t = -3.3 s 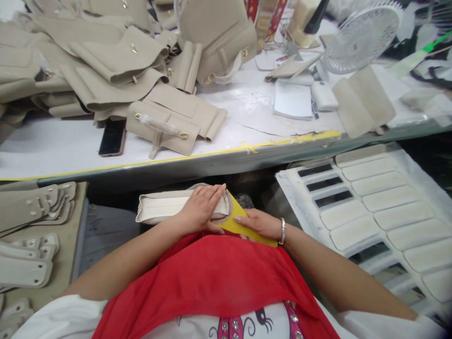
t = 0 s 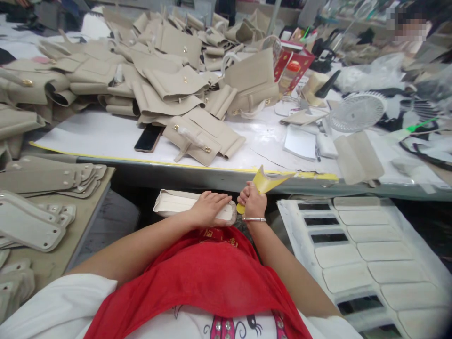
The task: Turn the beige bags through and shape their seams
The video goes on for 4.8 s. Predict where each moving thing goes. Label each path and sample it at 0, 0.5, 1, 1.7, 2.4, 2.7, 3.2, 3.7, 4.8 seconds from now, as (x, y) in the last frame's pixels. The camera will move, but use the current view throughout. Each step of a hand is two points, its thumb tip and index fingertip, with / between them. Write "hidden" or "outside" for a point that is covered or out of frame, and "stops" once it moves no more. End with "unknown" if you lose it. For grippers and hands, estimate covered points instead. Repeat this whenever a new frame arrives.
yellow forked shaping tool: (261, 185) (249, 171) (217, 178) (180, 186) (175, 189) (177, 189) (185, 192) (176, 176) (189, 193)
beige handbag with white base: (194, 207) (194, 207) (195, 208) (190, 207) (191, 209) (195, 207) (194, 206) (191, 203) (184, 206)
left hand: (228, 224)/(231, 199) (228, 228)/(226, 200) (205, 212)/(202, 189) (142, 186)/(167, 185) (148, 187)/(165, 194) (151, 190)/(165, 191) (155, 190)/(164, 187) stops
right hand: (250, 180)/(247, 184) (236, 170)/(235, 175) unknown

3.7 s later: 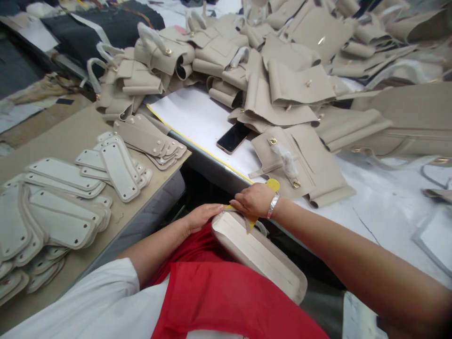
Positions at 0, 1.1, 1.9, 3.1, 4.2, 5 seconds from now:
yellow forked shaping tool: (251, 205) (256, 239) (283, 282) (211, 274) (220, 250) (216, 251)
beige handbag with white base: (258, 254) (250, 256) (253, 255) (258, 262) (263, 251) (268, 255)
left hand: (224, 207)/(232, 207) (224, 213)/(230, 208) (227, 219)/(235, 212) (216, 202)/(235, 212) (220, 199)/(236, 203) (233, 198)/(239, 208)
right hand: (231, 202)/(242, 204) (247, 215)/(257, 224) (278, 252)/(278, 264) (219, 257)/(220, 266) (225, 236)/(218, 249) (220, 238)/(213, 246)

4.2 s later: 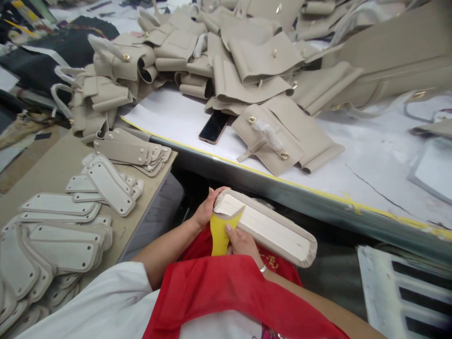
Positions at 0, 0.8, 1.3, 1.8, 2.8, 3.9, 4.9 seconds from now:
yellow forked shaping tool: (220, 235) (214, 236) hidden hidden (399, 173) stops
beige handbag with white base: (264, 227) (269, 229) (259, 232) (264, 227) (263, 239) hidden (275, 252)
left hand: (211, 188)/(229, 189) (223, 184)/(234, 192) (242, 198)/(236, 197) (225, 177)/(231, 182) (232, 244)/(244, 213) (199, 222)/(195, 186) (50, 210)/(53, 187)

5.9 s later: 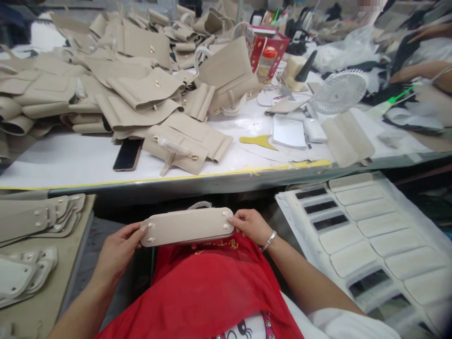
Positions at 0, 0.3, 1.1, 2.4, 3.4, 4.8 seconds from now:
beige handbag with white base: (192, 235) (192, 235) (197, 237) (188, 227) (174, 235) (152, 244)
beige studded base panel: (187, 226) (189, 226) (192, 225) (186, 224) (186, 224) (172, 225)
left hand: (149, 227)/(148, 224) (151, 224)/(149, 222) (164, 221)/(157, 207) (229, 238)/(228, 208) (144, 225)/(141, 233) (143, 229)/(138, 235)
right hand: (228, 218)/(235, 227) (230, 219)/(236, 228) (229, 220)/(236, 228) (229, 220)/(237, 229) (217, 220)/(230, 229) (172, 231)/(178, 206)

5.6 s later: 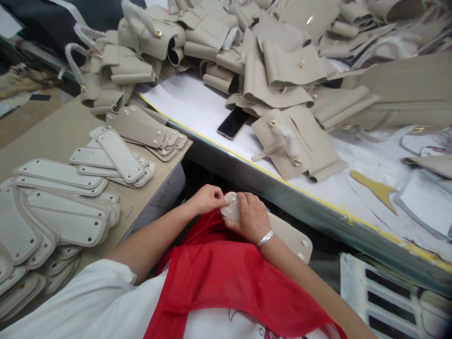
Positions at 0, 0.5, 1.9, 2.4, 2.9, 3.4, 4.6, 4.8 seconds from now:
beige handbag with white base: (264, 236) (263, 235) (259, 234) (259, 234) (256, 234) (253, 236) stops
left hand: (229, 203)/(222, 204) (230, 204)/(222, 203) (244, 232)/(260, 203) (248, 237)/(258, 203) (247, 233)/(256, 203) (245, 239)/(256, 203) (241, 231)/(258, 212) (241, 232)/(257, 222)
right hand: (227, 215)/(237, 196) (239, 228)/(250, 200) (262, 243)/(272, 214) (261, 242)/(271, 213) (260, 242)/(269, 214) (258, 243)/(269, 213) (247, 233)/(258, 209) (246, 234)/(258, 208)

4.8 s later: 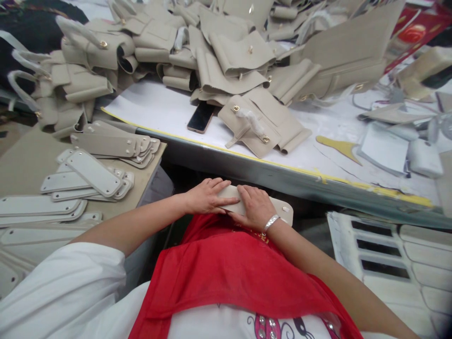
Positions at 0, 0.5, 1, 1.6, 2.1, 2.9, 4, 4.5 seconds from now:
beige handbag with white base: (234, 213) (237, 212) (238, 207) (239, 209) (237, 209) (252, 216) (241, 211) (237, 210)
beige studded base panel: (242, 203) (243, 202) (246, 199) (251, 201) (249, 199) (255, 204) (245, 200) (240, 199)
left hand: (225, 213)/(238, 200) (225, 213)/(238, 202) (227, 209)/(238, 195) (228, 193)/(231, 173) (228, 187)/(231, 179) (237, 216)/(239, 188) (235, 211)/(236, 187) (235, 212)/(235, 185)
right hand: (230, 213)/(237, 187) (230, 213)/(237, 188) (231, 209)/(238, 187) (231, 210)/(240, 187) (236, 206)/(241, 187) (267, 222)/(278, 195) (244, 213)/(250, 192) (246, 196)/(240, 188)

